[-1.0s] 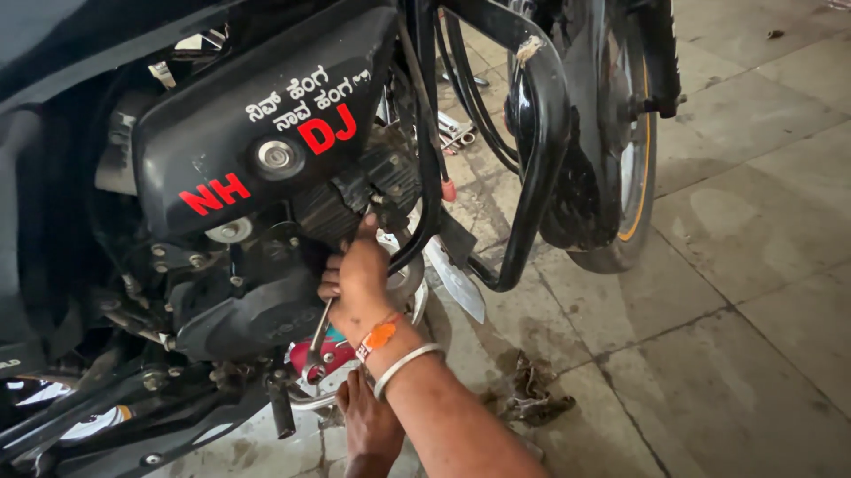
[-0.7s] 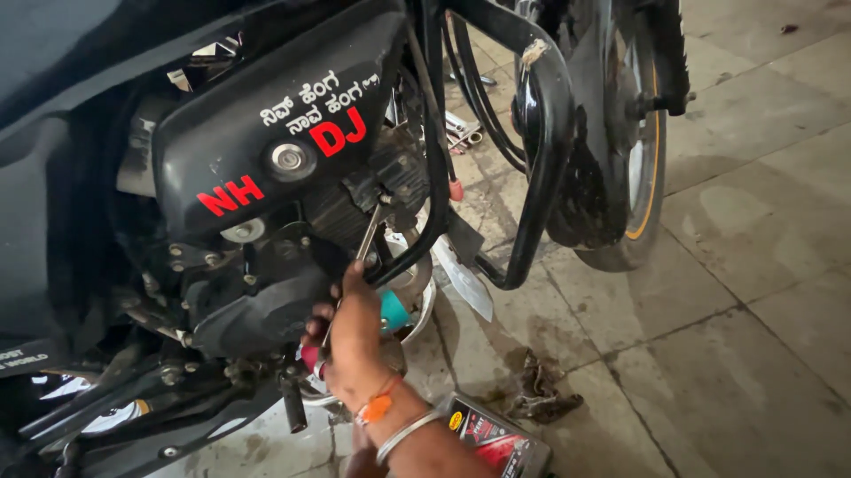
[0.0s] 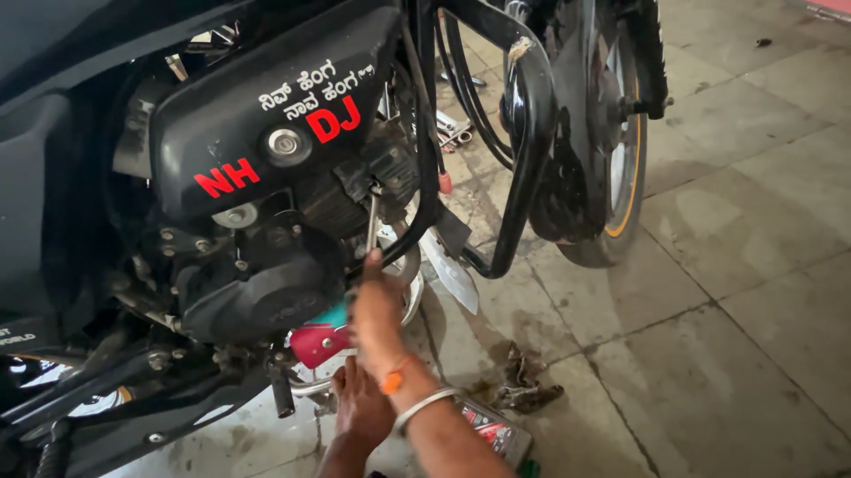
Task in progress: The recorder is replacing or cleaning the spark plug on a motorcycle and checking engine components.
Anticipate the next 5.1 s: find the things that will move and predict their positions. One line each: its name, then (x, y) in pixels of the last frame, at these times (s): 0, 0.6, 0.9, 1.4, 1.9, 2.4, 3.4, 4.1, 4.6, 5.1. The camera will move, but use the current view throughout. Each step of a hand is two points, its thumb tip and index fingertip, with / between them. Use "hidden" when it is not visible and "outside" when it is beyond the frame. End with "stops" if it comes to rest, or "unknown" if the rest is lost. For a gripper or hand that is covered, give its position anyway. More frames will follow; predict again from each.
long ring spanner: (370, 252) (374, 243) (373, 243) (370, 244) (405, 248) (540, 356) hidden hidden (578, 472) (578, 472)
dirty brown rag: (523, 384) (523, 384) (523, 384) (523, 384) (523, 384) (523, 384) (556, 375) (480, 391) (500, 405) (515, 417)
left hand: (385, 407)/(378, 376) (383, 397)/(366, 365) (388, 402)/(369, 357) (409, 401)/(397, 359) (394, 395)/(388, 369) (396, 366)/(389, 338) (374, 343)/(371, 339) (445, 311)/(512, 324) (456, 317)/(491, 330) (356, 273)/(416, 263)
right hand: (383, 253)/(361, 291) (378, 252)/(361, 290) (376, 250)/(361, 286) (378, 246)/(355, 284) (413, 259)/(387, 292) (547, 362)/(565, 377) (557, 342)/(561, 339) (515, 280)/(504, 292) (483, 310)/(471, 323) (384, 371)/(385, 325)

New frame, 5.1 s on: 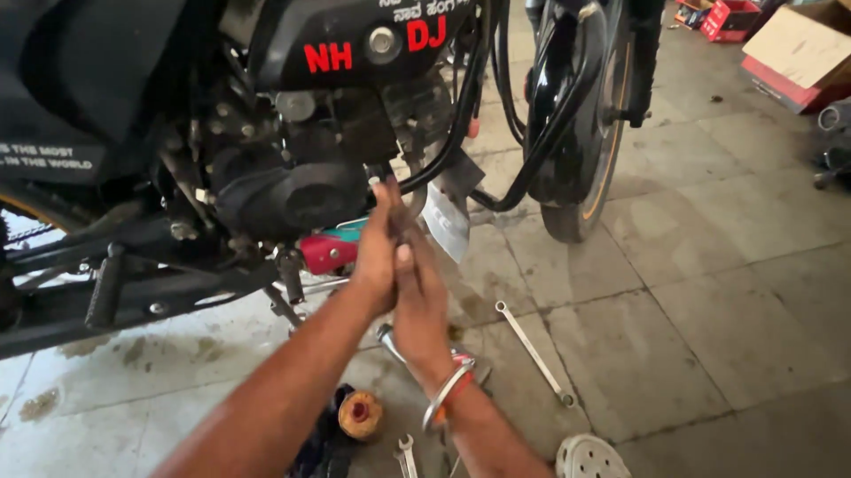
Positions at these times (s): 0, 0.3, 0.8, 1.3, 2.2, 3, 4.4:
dirty brown rag: (501, 292) (503, 304) (510, 433) stops
green-handled screwdriver: (472, 431) (472, 431) (470, 419) (494, 420) (503, 417) (399, 452) (353, 375)
round orange container with red cap: (359, 414) (359, 414) (359, 414) (359, 414) (359, 414) (359, 414) (342, 403)
kick-start lever: (182, 177) (182, 177) hidden hidden (190, 214) (193, 215) (165, 258)
left hand: (376, 189)/(423, 196) (400, 141)/(421, 158) (255, 141)/(234, 136) (237, 182)/(218, 180) (201, 152)/(194, 164) (214, 173)/(199, 195) (207, 238)/(171, 279)
right hand: (405, 249)/(403, 224) (502, 286)/(504, 300) (472, 402)/(489, 404) (493, 382)/(514, 379) (501, 401)/(516, 408) (406, 477)/(414, 469) (339, 428)/(359, 365)

